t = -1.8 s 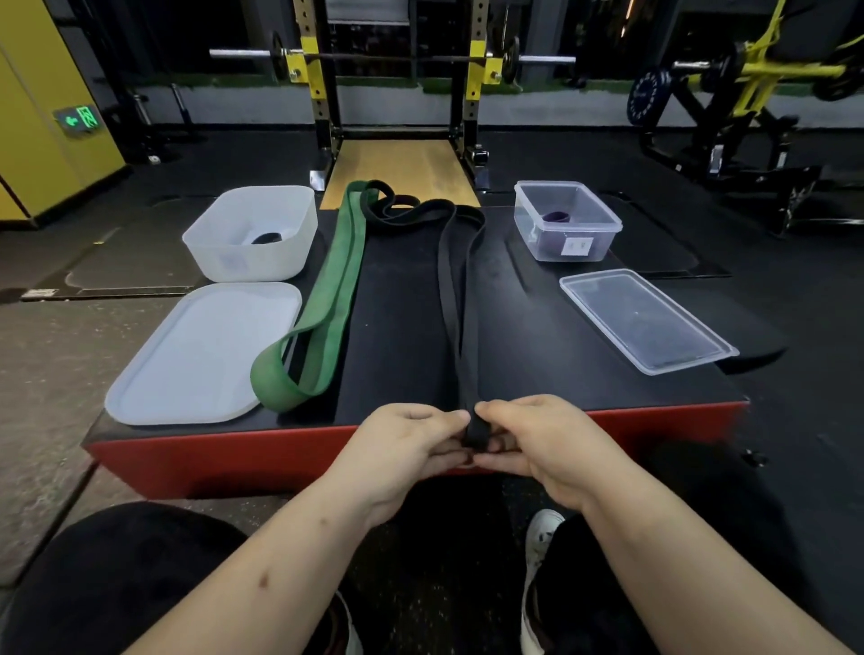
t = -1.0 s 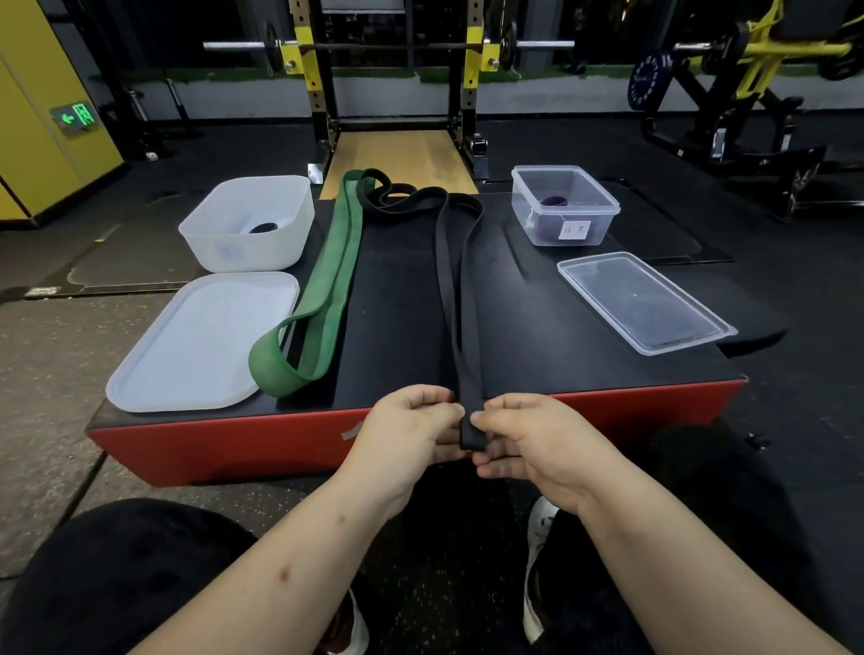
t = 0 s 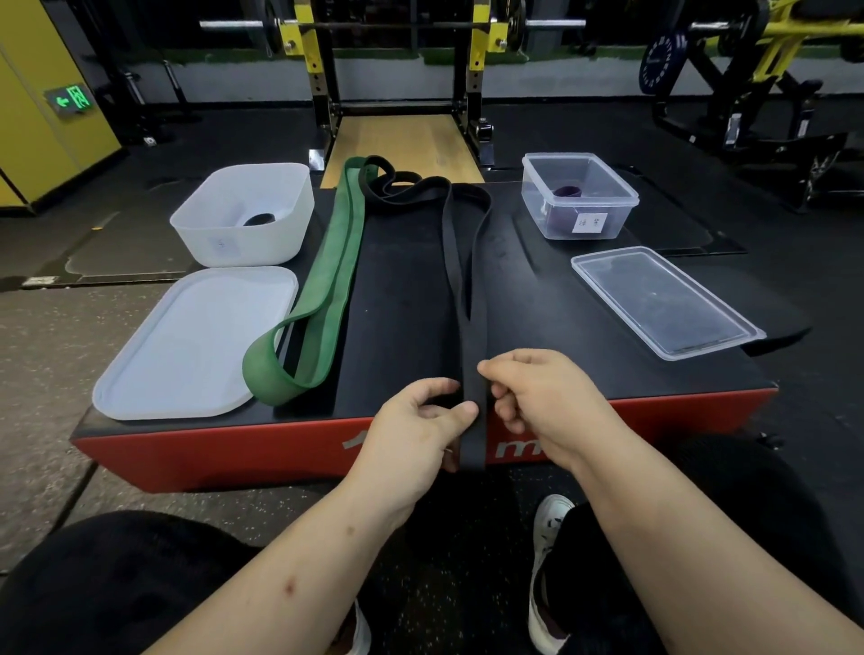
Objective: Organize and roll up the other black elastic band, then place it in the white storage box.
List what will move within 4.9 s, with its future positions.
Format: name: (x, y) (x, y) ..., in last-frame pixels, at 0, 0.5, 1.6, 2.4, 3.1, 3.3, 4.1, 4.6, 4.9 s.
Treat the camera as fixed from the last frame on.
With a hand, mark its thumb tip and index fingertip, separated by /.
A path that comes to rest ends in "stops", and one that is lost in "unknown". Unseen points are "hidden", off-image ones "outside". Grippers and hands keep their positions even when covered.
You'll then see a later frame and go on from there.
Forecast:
black elastic band: (474, 297) (472, 295) (467, 282) (457, 285) (454, 281) (457, 271) (456, 277) (456, 252) (453, 237)
left hand: (475, 402)/(466, 380) (481, 406)/(478, 378) (465, 294)/(475, 298) (459, 308)/(464, 296) (450, 298)/(455, 286) (454, 286)/(461, 269) (465, 235)/(448, 253) (453, 249)/(454, 257) (451, 248)/(451, 255)
right hand: (480, 365)/(488, 387) (484, 349)/(492, 384) (464, 315)/(464, 326) (456, 265)/(460, 266) (470, 237)/(457, 222) (468, 239)/(460, 221) (467, 248)/(452, 225) (470, 193)/(461, 176) (453, 157)/(451, 165)

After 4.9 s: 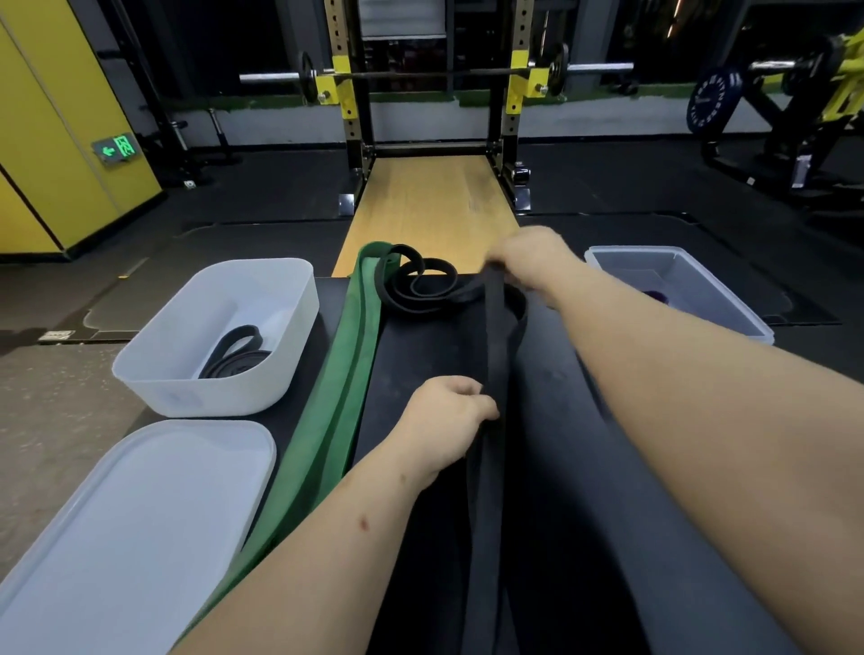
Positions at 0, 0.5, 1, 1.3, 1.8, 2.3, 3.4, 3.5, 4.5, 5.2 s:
black elastic band: (494, 378) (486, 391) (483, 354) (480, 389) (483, 419) (500, 437) (505, 528) (508, 539) (474, 426) (484, 471)
left hand: (493, 410)/(492, 417) (485, 405)/(493, 403) (485, 406)/(486, 413) (478, 399)/(478, 410) (477, 393)/(494, 400) (489, 413)/(472, 388) (496, 567)/(515, 523) (501, 568)/(521, 530) (469, 472)/(465, 436) (479, 532)/(491, 494)
right hand: (495, 261)/(493, 270) (430, 314)/(449, 291) (463, 233)/(494, 208) (500, 292)/(498, 277) (479, 364)/(481, 380) (488, 398)/(494, 377) (494, 490)/(505, 460) (494, 484)/(504, 459) (491, 311)/(477, 266) (483, 486)/(483, 445)

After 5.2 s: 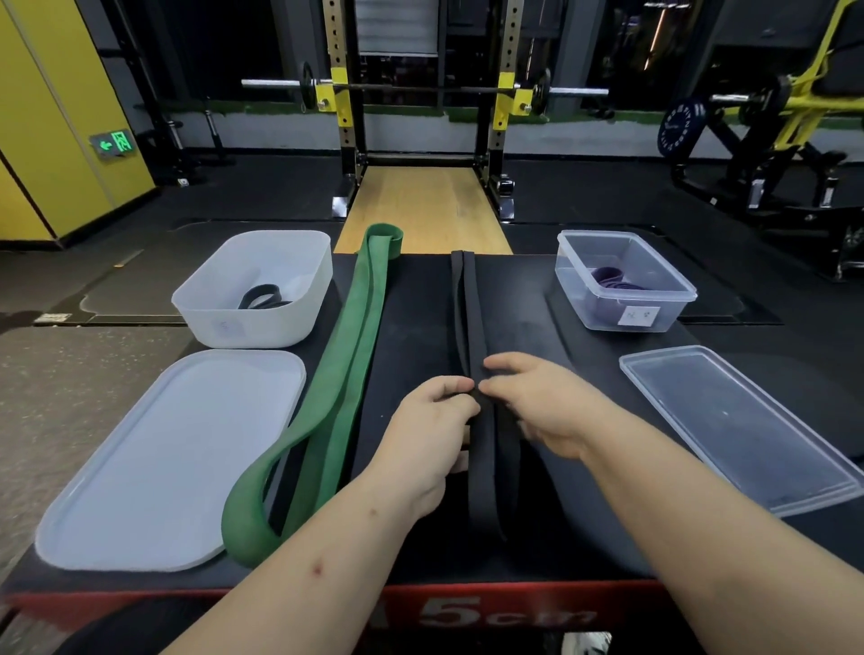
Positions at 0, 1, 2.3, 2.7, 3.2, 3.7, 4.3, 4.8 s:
black elastic band: (478, 371) (487, 412) (501, 432) (504, 435) (507, 426) (506, 416) (504, 416) (502, 422)
left hand: (475, 405)/(484, 380) (499, 515)/(488, 478) (544, 613)/(539, 564) (545, 615)/(539, 569) (549, 584)/(545, 574) (548, 577)/(546, 545) (550, 590)/(549, 564) (539, 582)/(536, 558)
right hand: (477, 386)/(476, 364) (517, 501)/(503, 486) (553, 613)/(546, 569) (551, 615)/(549, 591) (547, 605)/(549, 574) (543, 572)/(539, 575) (543, 573)/(536, 565) (536, 574)/(536, 583)

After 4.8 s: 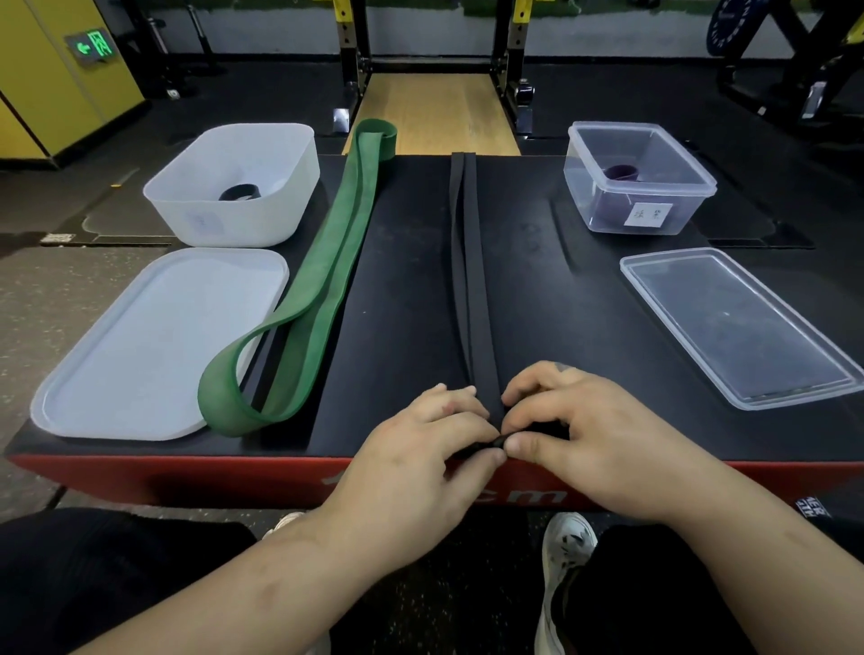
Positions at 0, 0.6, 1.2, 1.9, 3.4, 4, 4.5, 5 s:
black elastic band: (477, 304) (477, 297) (476, 301) (476, 291) (474, 281) (471, 277) (470, 271) (469, 282)
left hand: (502, 450)/(503, 432) (501, 432)/(504, 434) (496, 443)/(498, 406) (491, 417)/(490, 403) (485, 389)/(488, 366) (484, 397)/(485, 353) (486, 378)/(492, 342) (478, 402)/(483, 370)
right hand: (503, 446)/(500, 452) (506, 433)/(509, 429) (501, 441)/(490, 419) (497, 419)/(489, 397) (494, 402)/(484, 365) (486, 394)/(474, 359) (486, 376)/(473, 357) (483, 397)/(466, 381)

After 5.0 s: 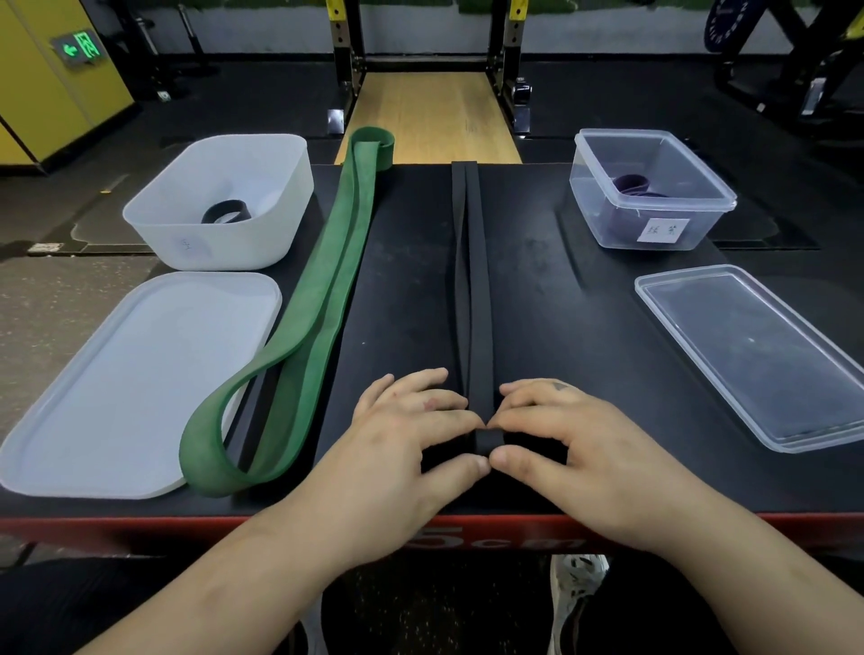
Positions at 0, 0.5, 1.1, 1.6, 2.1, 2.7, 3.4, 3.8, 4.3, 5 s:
black elastic band: (479, 319) (478, 315) (476, 310) (477, 296) (475, 292) (472, 299) (476, 322) (473, 323) (474, 317) (472, 303)
left hand: (492, 456)/(496, 414) (489, 436)/(490, 399) (483, 447)/(486, 392) (484, 410)/(485, 369) (476, 386)/(480, 360) (486, 425)/(486, 353) (495, 461)/(492, 408) (490, 454)/(485, 403) (489, 462)/(487, 388) (484, 407)/(482, 356)
right hand: (498, 453)/(477, 425) (488, 463)/(474, 412) (487, 427)/(472, 402) (494, 412)/(473, 368) (478, 426)/(465, 365) (482, 408)/(469, 365) (495, 468)/(477, 405) (484, 488)/(469, 416) (489, 427)/(473, 412) (479, 449)/(465, 372)

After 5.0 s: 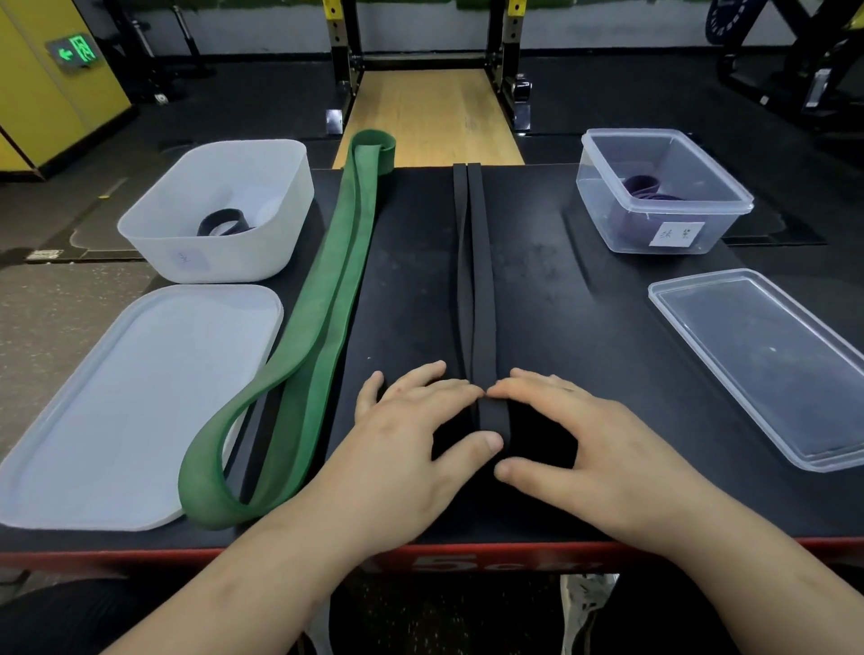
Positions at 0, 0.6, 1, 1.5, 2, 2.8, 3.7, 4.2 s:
black elastic band: (483, 319) (482, 322) (484, 345) (484, 339) (480, 332) (477, 325) (483, 349) (478, 347)
left hand: (498, 430)/(493, 373) (488, 450)/(497, 373) (510, 506)/(501, 421) (504, 485)/(495, 396) (503, 467)/(502, 395) (495, 458)/(486, 370) (505, 513)/(493, 421) (495, 488)/(484, 408)
right hand: (493, 474)/(478, 392) (491, 451)/(479, 376) (505, 491)/(482, 432) (508, 448)/(486, 411) (498, 468)/(475, 389) (500, 460)/(472, 388) (501, 492)/(473, 447) (501, 528)/(474, 432)

